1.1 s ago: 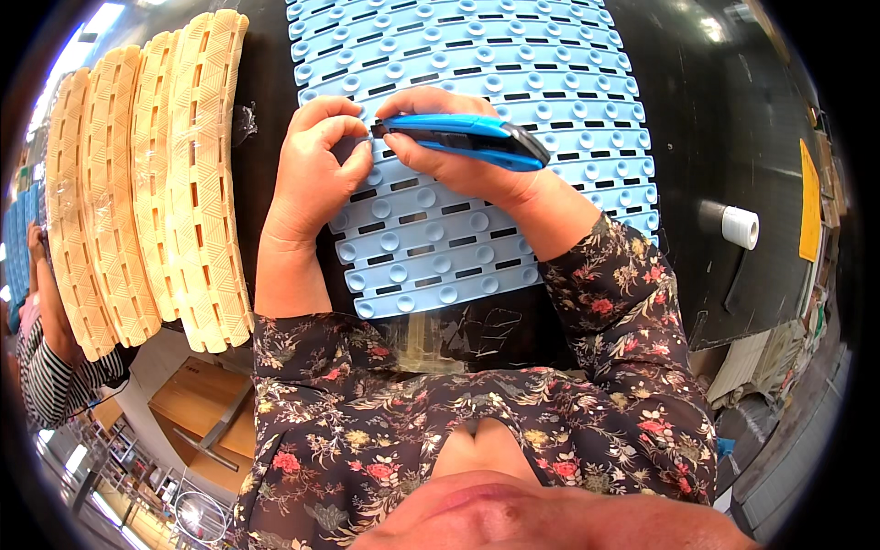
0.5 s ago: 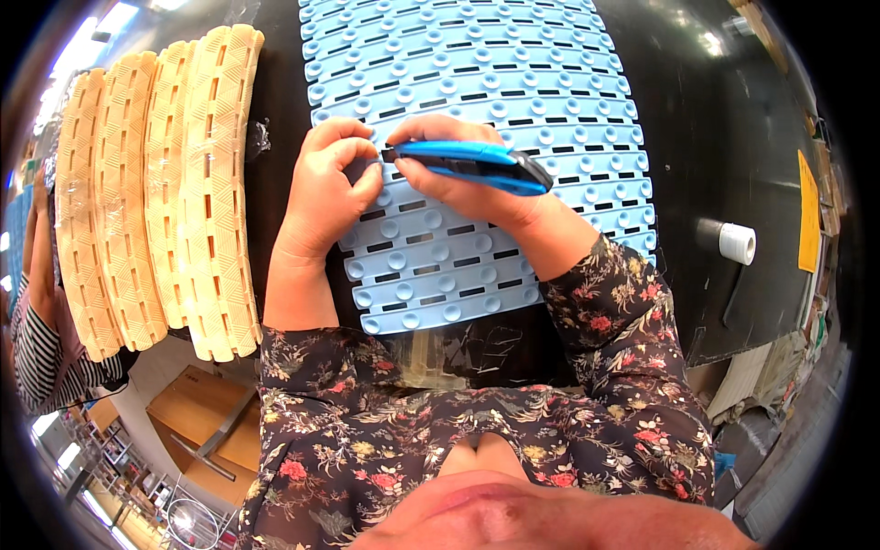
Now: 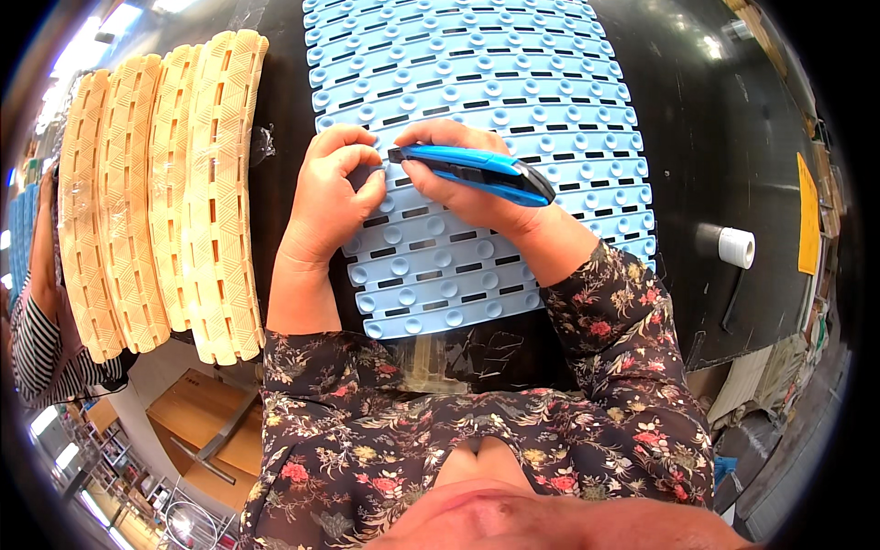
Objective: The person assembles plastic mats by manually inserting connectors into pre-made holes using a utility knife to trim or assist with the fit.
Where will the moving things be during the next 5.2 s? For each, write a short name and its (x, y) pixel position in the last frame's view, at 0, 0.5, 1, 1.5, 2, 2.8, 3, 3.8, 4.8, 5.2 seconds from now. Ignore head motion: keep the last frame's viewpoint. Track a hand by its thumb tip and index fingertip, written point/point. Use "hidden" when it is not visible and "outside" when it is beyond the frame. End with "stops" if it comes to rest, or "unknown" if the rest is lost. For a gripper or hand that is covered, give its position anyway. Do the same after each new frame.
blue and black utility knife: (474, 169) (472, 176) (475, 174) (473, 179) (474, 178) (517, 110) (520, 107) stops
left hand: (378, 176)/(375, 165) (377, 175)/(376, 163) (377, 174)/(376, 162) (378, 174)/(377, 162) (376, 174)/(376, 160) (373, 180)/(374, 163) (385, 176)/(381, 167) (368, 183)/(369, 172) (362, 184)/(368, 168) (358, 158)/(370, 141)
right hand: (408, 171)/(404, 148) (408, 173)/(403, 152) (409, 173)/(403, 146) (408, 175)/(401, 152) (408, 174)/(401, 149) (474, 92)/(460, 76) (472, 92)/(460, 77) (500, 80)/(483, 68) (500, 80)/(477, 71) (487, 92)/(463, 77)

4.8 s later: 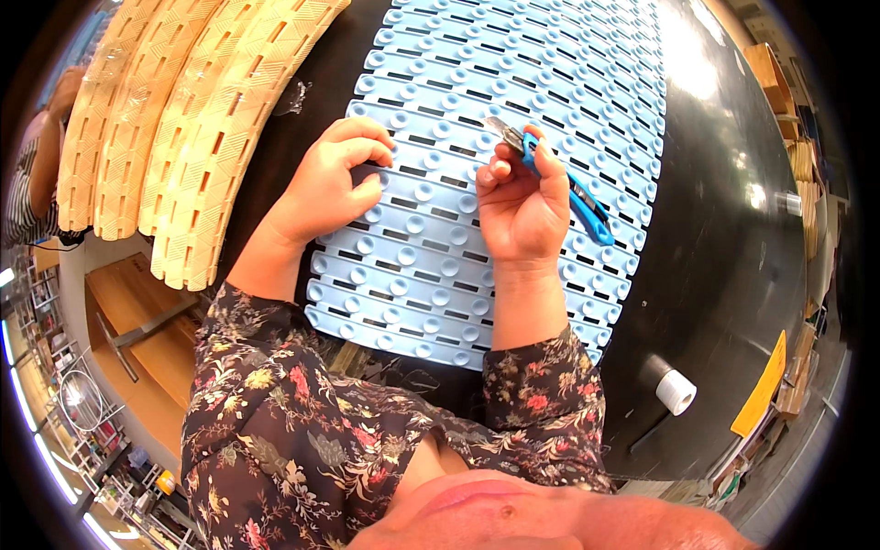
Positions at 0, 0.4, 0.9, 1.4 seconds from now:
blue and black utility knife: (557, 175) (554, 177) (580, 365) (610, 365)
left hand: (372, 177)/(384, 165) (381, 150)/(400, 141) (374, 170)/(390, 158) (380, 177)/(392, 175)
right hand: (547, 149)/(530, 129) (528, 153)/(515, 128) (542, 365)/(548, 350) (600, 379)/(606, 383)

